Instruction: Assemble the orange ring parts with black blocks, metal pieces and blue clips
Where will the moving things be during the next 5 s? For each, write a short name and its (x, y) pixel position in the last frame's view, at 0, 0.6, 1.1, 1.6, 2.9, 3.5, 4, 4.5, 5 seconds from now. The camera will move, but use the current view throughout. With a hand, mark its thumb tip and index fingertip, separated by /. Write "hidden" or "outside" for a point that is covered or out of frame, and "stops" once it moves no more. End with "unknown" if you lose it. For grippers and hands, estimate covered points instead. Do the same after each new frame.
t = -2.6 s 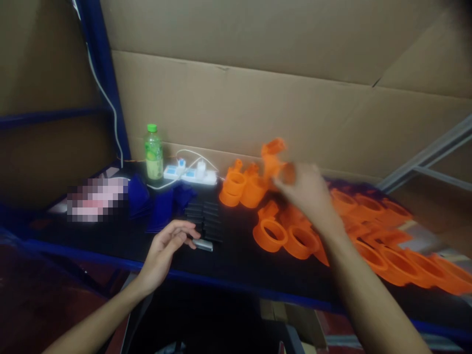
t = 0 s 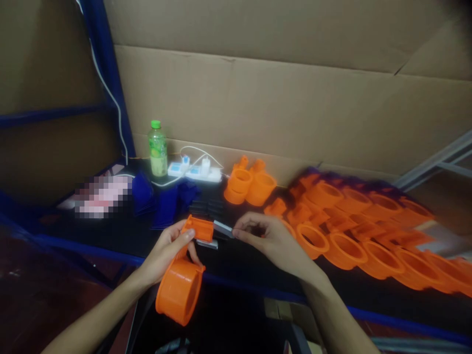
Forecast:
orange ring part: (184, 274) (183, 278) (184, 280) (182, 275) (190, 280) (183, 275) (182, 275) (191, 266) (186, 273)
metal blade strip: (223, 229) (221, 230) (206, 224) (200, 218) (200, 220) (194, 215) (194, 215) (186, 210) (188, 213)
black block: hidden hidden hidden hidden (201, 227) (193, 221) (192, 222) (187, 215) (186, 220)
small blue clip: hidden hidden hidden hidden hidden hidden (185, 187) (205, 211) (200, 220)
left hand: (196, 229)/(203, 224) (198, 231)/(205, 226) (201, 235)/(207, 228) (194, 228)/(203, 221) (202, 239)/(204, 225) (194, 224)/(199, 221) (193, 224)/(199, 219) (190, 220)/(193, 214) (190, 225)/(193, 223)
right hand: (233, 230)/(236, 234) (231, 229)/(233, 232) (213, 228)/(221, 229) (223, 219)/(224, 227) (216, 234)/(213, 226) (200, 192)/(190, 188) (193, 193)/(190, 193) (213, 211)/(211, 209) (211, 232)/(204, 228)

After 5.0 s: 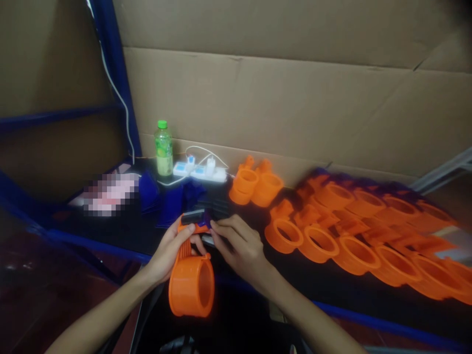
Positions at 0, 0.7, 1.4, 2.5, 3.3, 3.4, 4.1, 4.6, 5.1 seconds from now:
orange ring part: (192, 272) (186, 282) (178, 299) (187, 299) (194, 269) (195, 268) (205, 262) (206, 266) (201, 276)
metal blade strip: (194, 212) (196, 219) (196, 227) hidden hidden hidden hidden hidden (185, 238)
black block: (192, 219) (195, 225) (192, 234) hidden hidden hidden hidden hidden hidden
small blue clip: (205, 220) (203, 232) (201, 245) (194, 242) (187, 220) (188, 220) (193, 222) (191, 230) (183, 264)
large blue cover clip: hidden hidden hidden (198, 180) (214, 271) (214, 270) (223, 243) (219, 248) (219, 279)
left hand: (195, 224)/(198, 223) (195, 225)/(200, 230) (190, 232)/(201, 236) (185, 240)/(198, 222) (188, 219)/(199, 216) unknown
right hand: (216, 232)/(210, 228) (215, 245)/(208, 242) (202, 245)/(206, 238) (208, 169)/(209, 176) (213, 283)/(219, 265) (209, 284)/(215, 260) (217, 243)/(215, 220) (210, 246)/(209, 225) (215, 253)/(212, 236)

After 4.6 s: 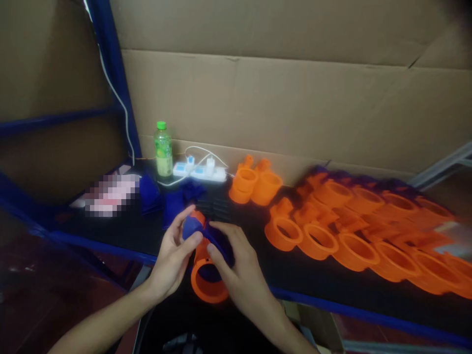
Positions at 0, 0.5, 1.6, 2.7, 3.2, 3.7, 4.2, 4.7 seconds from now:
orange ring part: (207, 265) (202, 273) (209, 269) hidden hidden (296, 190) (296, 195) (296, 195)
orange ring part: (267, 180) (267, 180) (267, 180) (267, 180) (267, 180) (267, 180) (283, 162) (189, 252)
small blue clip: (192, 229) (185, 263) (190, 263) hidden hidden hidden hidden hidden
large blue cover clip: (220, 246) (220, 277) (224, 274) hidden hidden hidden hidden (295, 182)
left hand: (199, 230)/(192, 207) (199, 274)/(195, 216) (207, 275)/(205, 217) (193, 233)/(197, 228) (192, 232)/(196, 229) (194, 232)/(199, 231) (194, 231)/(198, 228) (179, 217)/(194, 220)
right hand: (211, 244)/(209, 223) (215, 251)/(213, 234) (218, 246)/(221, 242) unknown

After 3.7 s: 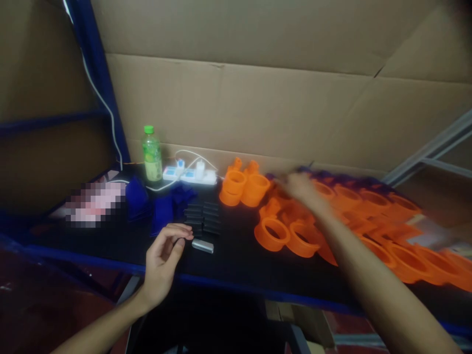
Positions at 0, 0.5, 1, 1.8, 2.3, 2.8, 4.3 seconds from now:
orange ring part: (256, 182) (268, 164) (177, 258) (177, 263) (176, 266) (179, 270) (174, 284)
metal blade strip: hidden hidden hidden (202, 243) (207, 233) (215, 225) (209, 231)
left hand: (182, 237)/(188, 236) (182, 236)/(187, 232) (167, 222)/(183, 224) (177, 222)/(182, 219) (178, 224)/(182, 222) (184, 227)/(190, 224) (189, 235)/(200, 222)
right hand: (270, 175)/(273, 177) (261, 175)/(271, 156) (198, 274)/(189, 236) (211, 248)/(207, 246) (216, 236)/(212, 236) (223, 229)/(219, 224) (221, 239)/(210, 224)

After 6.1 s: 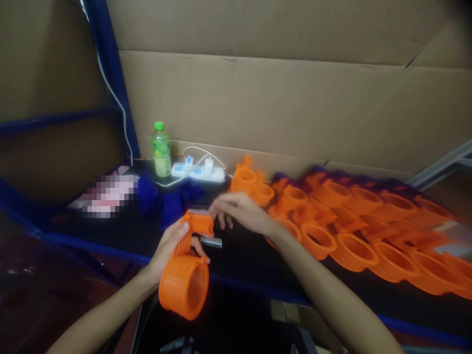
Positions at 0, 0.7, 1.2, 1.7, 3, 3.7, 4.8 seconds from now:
orange ring part: (185, 270) (184, 264) (195, 268) (189, 273) (183, 274) (184, 269) (190, 263)
metal blade strip: (199, 211) (190, 208) (194, 212) (192, 215) (189, 214) (185, 212) (182, 211)
black block: hidden (209, 205) (197, 217) (194, 221) (190, 221) (186, 218) (183, 216)
small blue clip: hidden hidden hidden hidden hidden (192, 185) (201, 204)
left hand: (190, 220)/(204, 226) (184, 218)/(195, 221) (195, 222)/(198, 214) (197, 224)/(203, 224) (184, 215)/(198, 232) (187, 217)/(194, 221) (187, 216)/(188, 213)
right hand: (211, 204)/(209, 211) (212, 206)/(208, 202) (213, 220)/(203, 212) (207, 225)/(197, 216) (194, 186)/(188, 182) (197, 185)/(194, 181) (206, 207)/(202, 206)

